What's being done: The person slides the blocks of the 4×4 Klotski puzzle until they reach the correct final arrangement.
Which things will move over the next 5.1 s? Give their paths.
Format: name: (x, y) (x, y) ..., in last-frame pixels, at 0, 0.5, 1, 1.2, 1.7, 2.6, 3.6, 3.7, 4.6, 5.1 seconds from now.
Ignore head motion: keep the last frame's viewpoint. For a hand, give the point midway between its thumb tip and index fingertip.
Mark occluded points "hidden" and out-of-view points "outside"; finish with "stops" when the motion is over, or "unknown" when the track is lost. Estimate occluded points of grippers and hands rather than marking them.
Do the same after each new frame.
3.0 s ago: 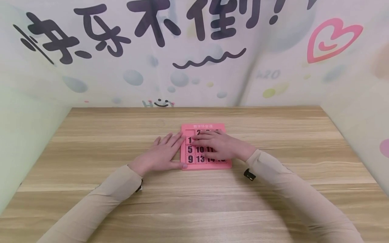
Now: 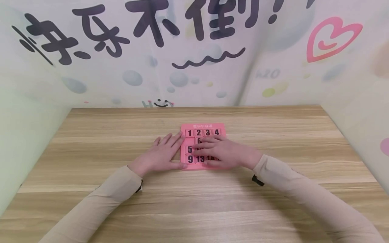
pink tile numbered 5: (190, 150) (190, 147) (190, 143) stops
right hand: (197, 158) (196, 156) (197, 152) stops

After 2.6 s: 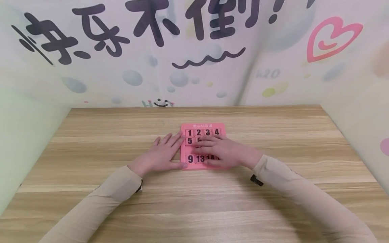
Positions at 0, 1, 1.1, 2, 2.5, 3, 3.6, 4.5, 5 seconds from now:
pink tile numbered 9: (190, 159) (190, 159) (190, 159) (191, 155) (190, 152) stops

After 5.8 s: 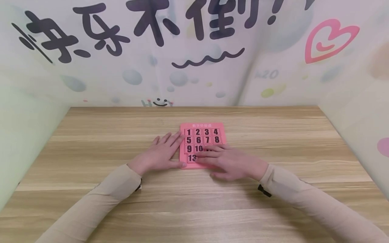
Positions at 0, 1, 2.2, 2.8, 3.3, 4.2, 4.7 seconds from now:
pink tile numbered 14: (210, 158) (210, 158) (209, 158) (205, 158) (200, 158) stops
right hand: (202, 167) (209, 159) (219, 166) (214, 166) (210, 166) (216, 163) (223, 163)

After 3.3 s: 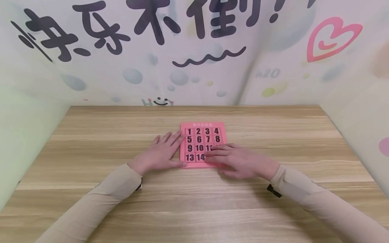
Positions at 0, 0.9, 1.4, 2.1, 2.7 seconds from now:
right hand: (211, 166) (217, 163) (224, 162) (230, 164) (227, 165)

